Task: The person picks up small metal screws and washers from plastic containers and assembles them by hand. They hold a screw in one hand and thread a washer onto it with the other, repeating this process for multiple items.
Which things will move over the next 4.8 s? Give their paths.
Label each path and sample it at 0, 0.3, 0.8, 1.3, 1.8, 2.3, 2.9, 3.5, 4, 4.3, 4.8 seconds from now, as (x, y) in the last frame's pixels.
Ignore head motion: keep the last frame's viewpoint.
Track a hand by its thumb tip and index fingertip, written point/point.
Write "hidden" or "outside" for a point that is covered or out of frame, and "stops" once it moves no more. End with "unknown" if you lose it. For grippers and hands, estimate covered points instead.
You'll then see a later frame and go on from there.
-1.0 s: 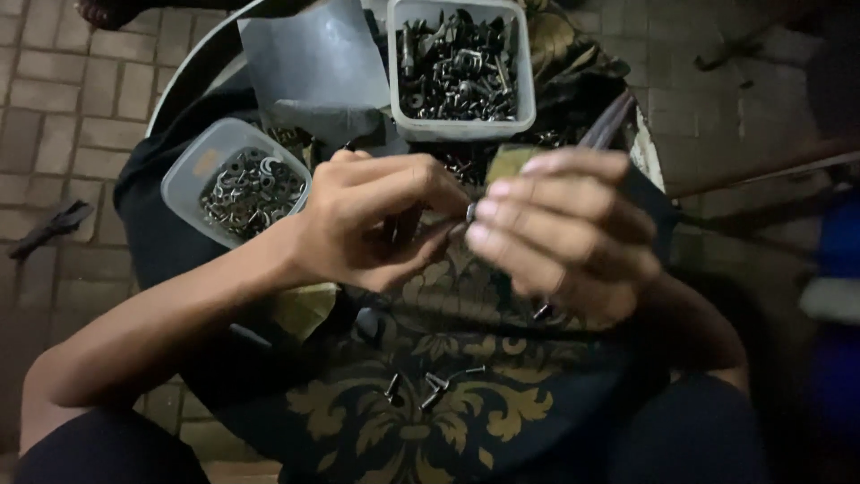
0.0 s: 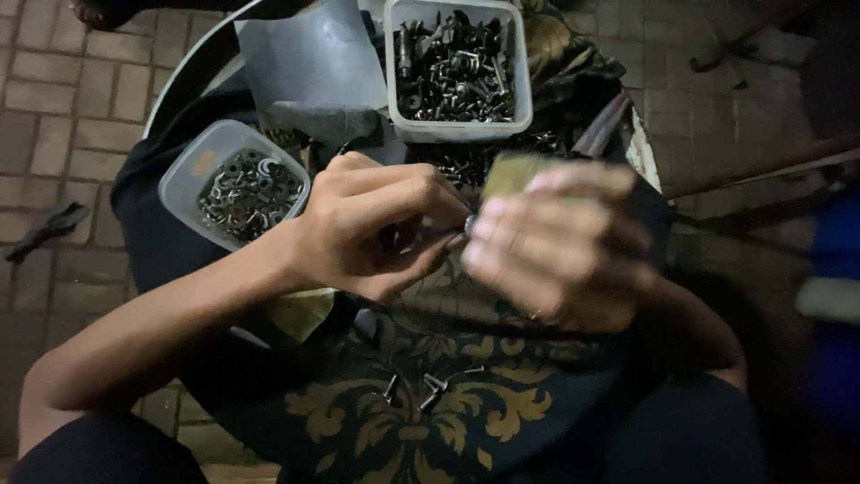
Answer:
small round-headed metal screw: (468, 226) (470, 218) (460, 216) (462, 186) (459, 196) (465, 198) (474, 197) (471, 199) (476, 206) stops
folded olive-yellow sandpaper piece: (512, 180) (513, 168) (499, 182) (493, 168) (496, 165) (504, 166) (534, 148) (511, 176) (503, 183) (510, 164) (515, 161)
left hand: (459, 231)/(453, 230) (458, 227)/(456, 224) (443, 211)/(457, 217) (455, 188)/(456, 191) (448, 189)/(457, 193) (457, 203)/(459, 202) (467, 208)/(473, 203) (461, 204)/(476, 203) (462, 207)/(474, 205) (459, 209)/(469, 213) (468, 213)/(475, 212)
right hand: (483, 252)/(470, 259) (480, 222)/(475, 235) (464, 254)/(455, 253) (464, 229)/(459, 235) (451, 243)/(450, 242) (472, 249)/(460, 234) (524, 275)/(491, 209) (473, 250)/(469, 252) (477, 257)/(465, 253) (484, 258)/(479, 233) (504, 258)/(481, 221)

